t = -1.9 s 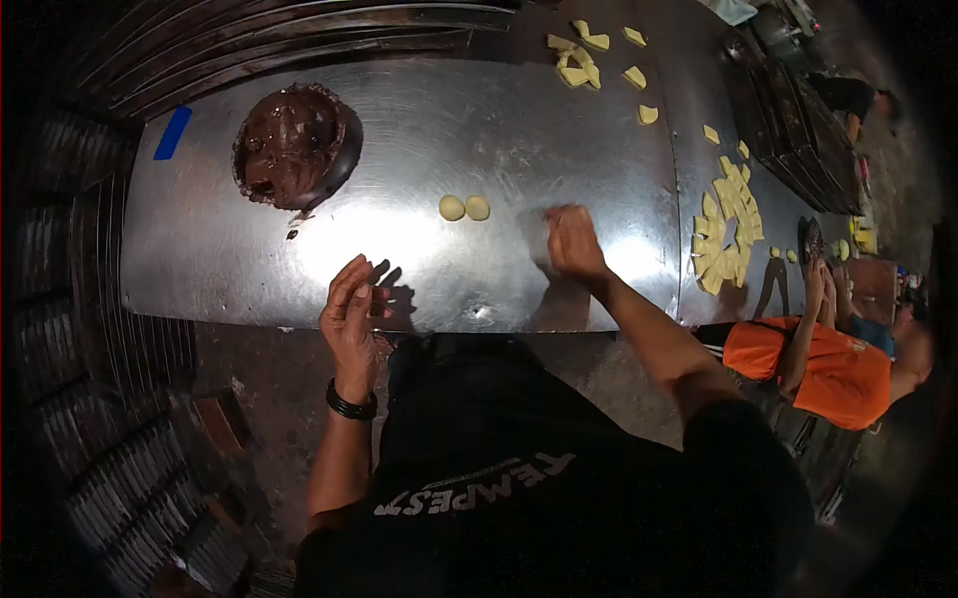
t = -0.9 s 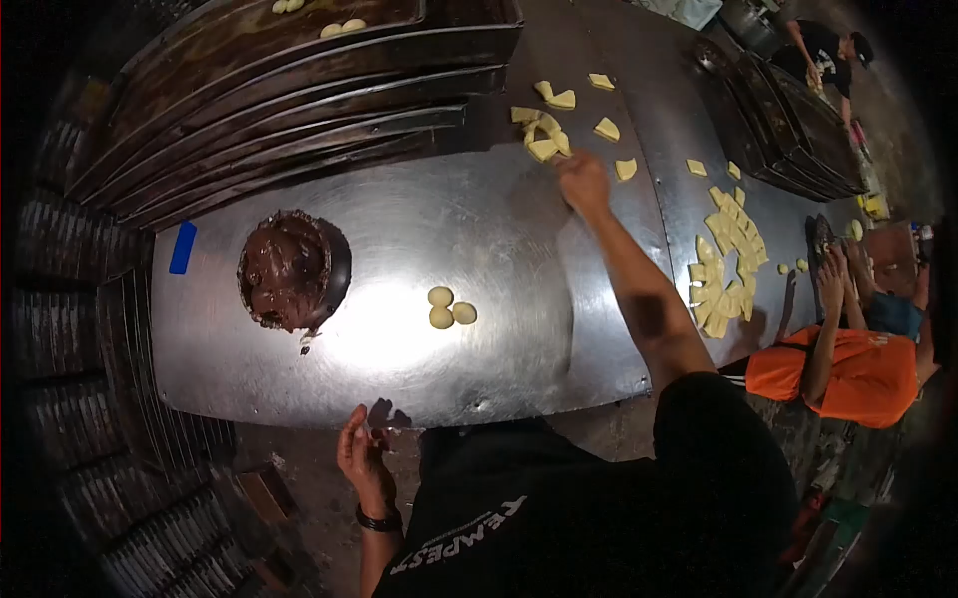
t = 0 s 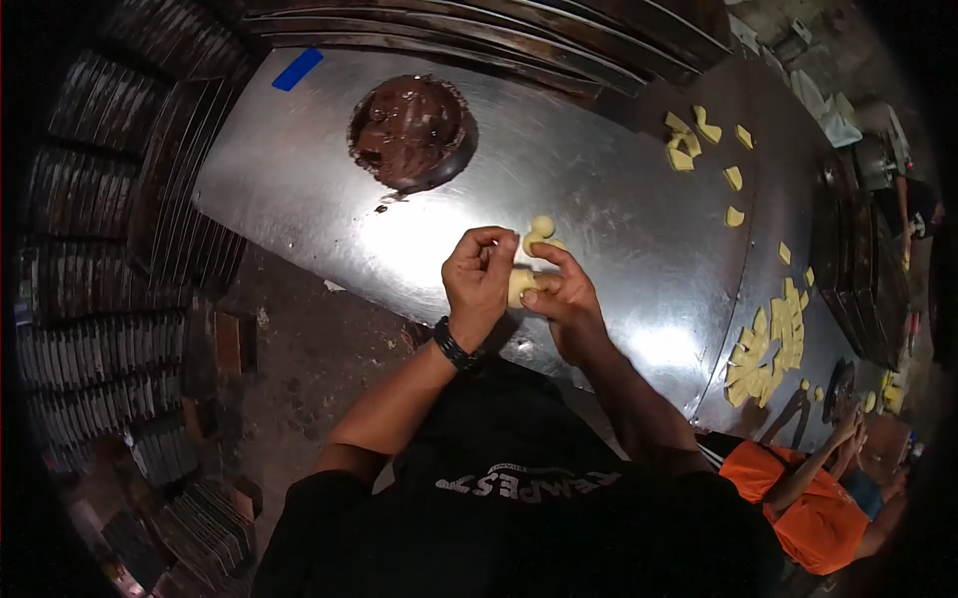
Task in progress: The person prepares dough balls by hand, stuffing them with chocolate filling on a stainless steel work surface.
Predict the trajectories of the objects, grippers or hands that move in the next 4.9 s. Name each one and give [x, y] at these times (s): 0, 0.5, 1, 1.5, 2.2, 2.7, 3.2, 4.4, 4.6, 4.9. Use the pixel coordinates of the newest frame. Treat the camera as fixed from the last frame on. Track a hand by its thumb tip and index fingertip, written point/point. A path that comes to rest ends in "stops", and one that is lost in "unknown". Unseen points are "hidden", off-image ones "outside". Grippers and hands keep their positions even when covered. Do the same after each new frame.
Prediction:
yellow dough piece: [521, 287] [388, 217] [360, 188] [395, 249] [402, 304] [352, 275] [409, 254] [331, 276] [338, 265] [394, 280]
left hand: [508, 240]/[510, 237] [347, 222]/[362, 212] [280, 228]/[291, 228] [352, 230]/[389, 237] [374, 309]/[378, 298] [327, 289]/[337, 276] [412, 302]/[412, 255] [323, 286]/[290, 234] [330, 271]/[299, 227] [383, 277]/[358, 220]
right hand: [528, 293]/[536, 249] [387, 232]/[385, 207] [361, 195]/[365, 177] [407, 255]/[398, 217] [433, 307]/[423, 292] [364, 279]/[367, 267] [427, 272]/[425, 252] [344, 284]/[340, 215] [343, 275]/[358, 214] [411, 283]/[426, 222]

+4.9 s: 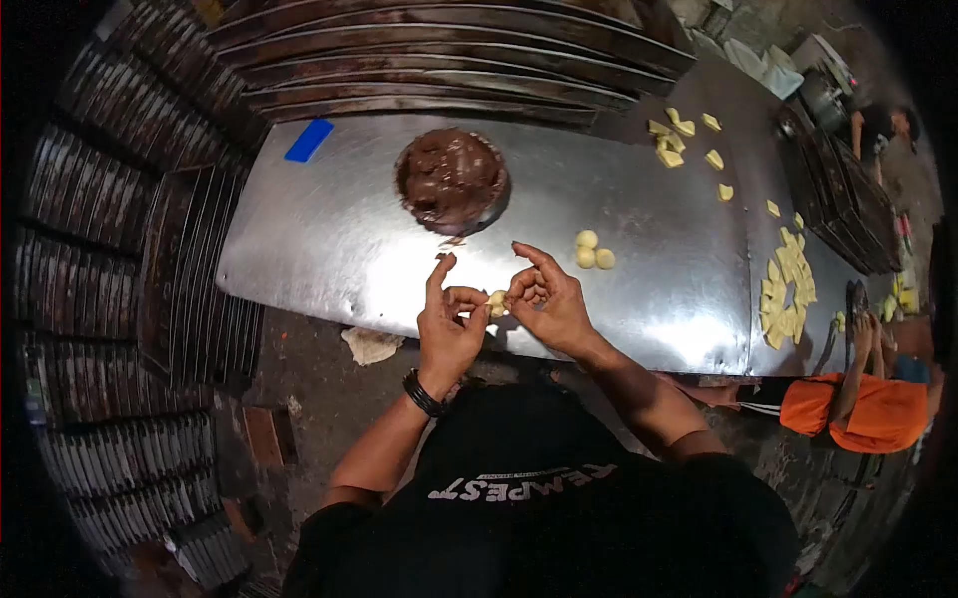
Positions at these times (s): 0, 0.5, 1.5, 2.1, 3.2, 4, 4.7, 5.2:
cluster of dough balls: [593, 251] [593, 251] [593, 251] [593, 251] [591, 252] [505, 18] outside outside
yellow dough piece: [497, 303] [618, 288] hidden [685, 313] [603, 246] hidden hidden hidden
left hand: [485, 304]/[452, 256] [603, 293]/[574, 276] [475, 306]/[457, 291] [554, 262]/[527, 247] [588, 194]/[583, 214] [361, 229]/[398, 232] [398, 238]/[433, 236] [563, 275]/[551, 278]
right hand: [512, 304]/[516, 246] [622, 302]/[652, 253] [656, 286]/[676, 256] [679, 310]/[680, 280] [596, 256]/[603, 215] [494, 22]/outside [629, 29]/[639, 12] [676, 141]/[684, 123]

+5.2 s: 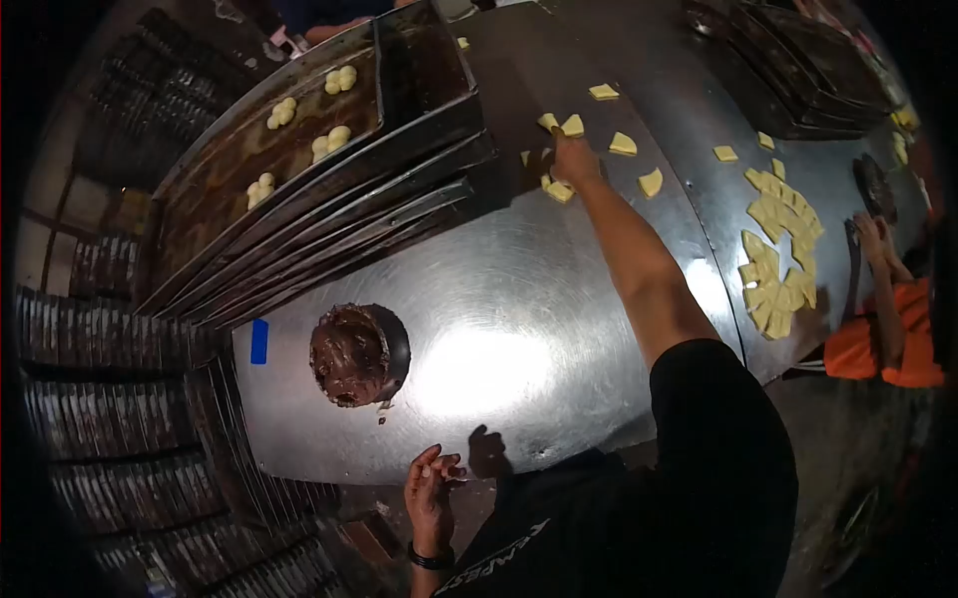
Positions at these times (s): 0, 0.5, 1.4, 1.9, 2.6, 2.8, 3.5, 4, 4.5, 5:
yellow dough piece: hidden [524, 327] [425, 462] [455, 466] [373, 384] [376, 386] [421, 441] [474, 454] [408, 452] hidden
left hand: [427, 464]/[437, 448] [500, 383]/[476, 350] [403, 482]/[404, 468] [418, 461]/[425, 469] [337, 464]/[337, 458] [343, 466]/[342, 460] [372, 455]/[405, 443] [441, 470]/[444, 462] [388, 476]/[389, 456] [421, 465]/[422, 451]
right hand: [558, 163]/[559, 130] [529, 351]/[516, 263] [450, 474]/[438, 439] [446, 481]/[423, 442] [377, 404]/[358, 395] [379, 402]/[364, 395] [428, 461]/[401, 428] [489, 461]/[475, 448] [403, 469]/[399, 457] [515, 415]/[498, 398]

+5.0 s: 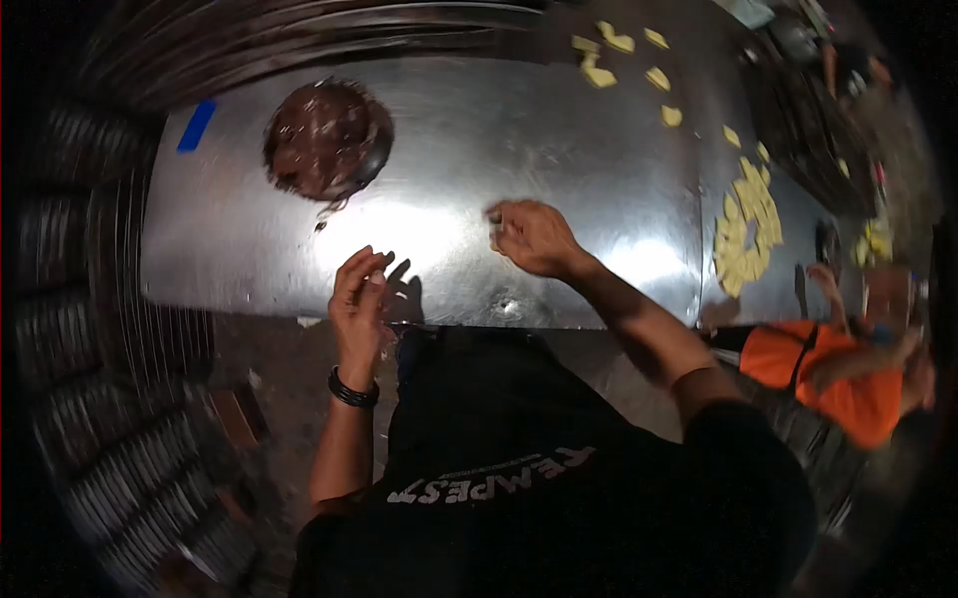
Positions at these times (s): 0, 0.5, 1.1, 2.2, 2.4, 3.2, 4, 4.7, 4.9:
yellow dough piece: hidden hidden [533, 204] [474, 131] stops
yellow dough piece: [599, 76] [599, 76] [599, 76] [431, 248] [370, 309] [372, 190] [416, 197] [360, 238] [416, 219]
left hand: [380, 273]/[384, 257] [293, 311]/[288, 292] [285, 284]/[288, 265] [396, 209]/[377, 186] [308, 267]/[303, 242] [235, 295]/[246, 288] [245, 309]/[251, 300] [198, 245]/[205, 239] [211, 235]/[218, 227]
right hand: [506, 243]/[490, 221] [461, 209]/[448, 186] [511, 206]/[529, 179] [414, 261]/[413, 213] [326, 315]/[338, 258] [322, 215]/[315, 198] [387, 212]/[392, 192] [294, 246]/[309, 231] [333, 228]/[337, 207]

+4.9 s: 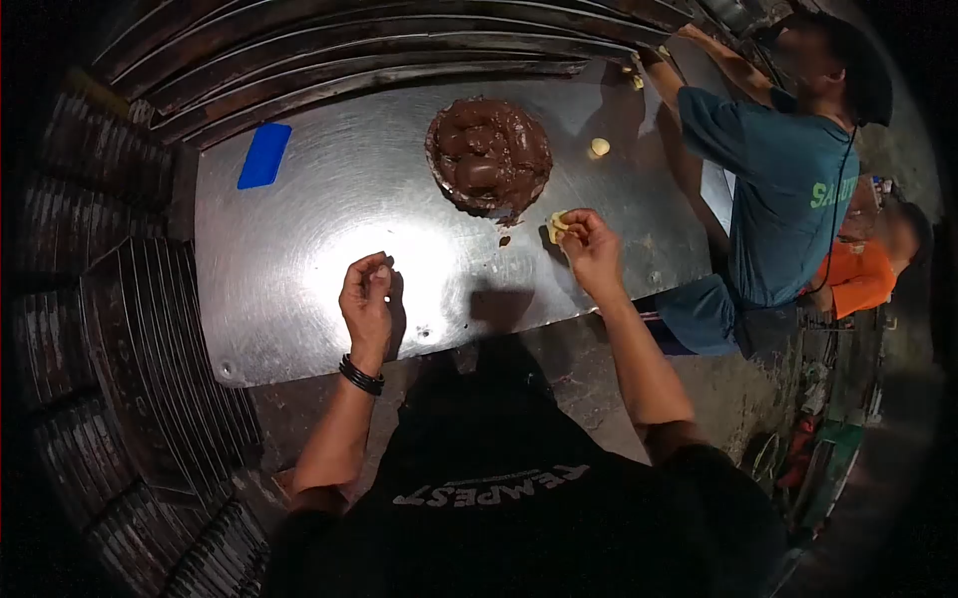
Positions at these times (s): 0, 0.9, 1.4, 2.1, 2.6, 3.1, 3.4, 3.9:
yellow dough piece: [558, 226] [569, 272] [621, 270] [633, 226] hidden hidden hidden [620, 149]
left hand: [382, 270]/[383, 260] [526, 256]/[546, 259] [601, 274]/[603, 264] [602, 277]/[606, 256] [430, 307]/[412, 295] [444, 300]/[421, 290] [453, 298]/[431, 286] [455, 301]/[428, 290]
right hand: [561, 236]/[562, 216] [588, 276]/[568, 251] [630, 267]/[611, 258] [634, 232]/[635, 218] [616, 242]/[602, 215] [626, 229]/[623, 223] [614, 234]/[615, 227] [621, 110]/[611, 132]

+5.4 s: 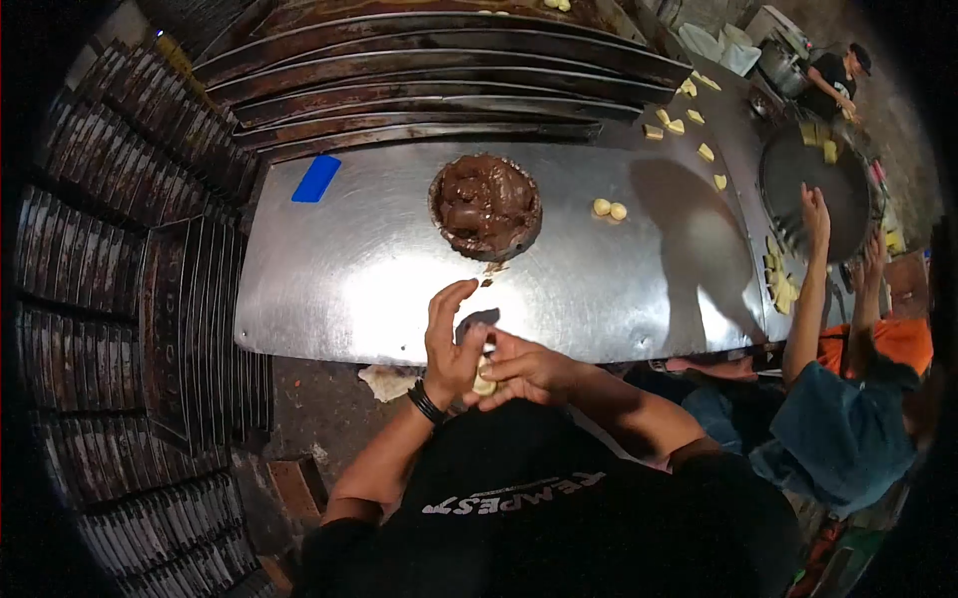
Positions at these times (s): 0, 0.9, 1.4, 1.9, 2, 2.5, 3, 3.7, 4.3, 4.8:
yellow dough piece: [484, 377] [543, 250] [537, 147] [525, 166] [522, 141] [513, 153] [527, 171] [561, 221] [581, 304] [532, 292]
left hand: [481, 319]/[471, 284] [427, 355]/[432, 349] [428, 290]/[435, 282] [446, 340]/[452, 335] [447, 329]/[456, 325] [427, 307]/[439, 304] [431, 329]/[444, 325] [449, 325]/[468, 321] [563, 308]/[568, 297] [520, 304]/[525, 292]
right hand: [481, 370]/[464, 335] [550, 247]/[542, 235] [543, 146]/[536, 134] [531, 162]/[516, 149] [532, 136]/[516, 128] [518, 138]/[506, 137] [528, 156]/[518, 157] [559, 202]/[547, 199] [602, 306]/[574, 285] [537, 298]/[531, 284]

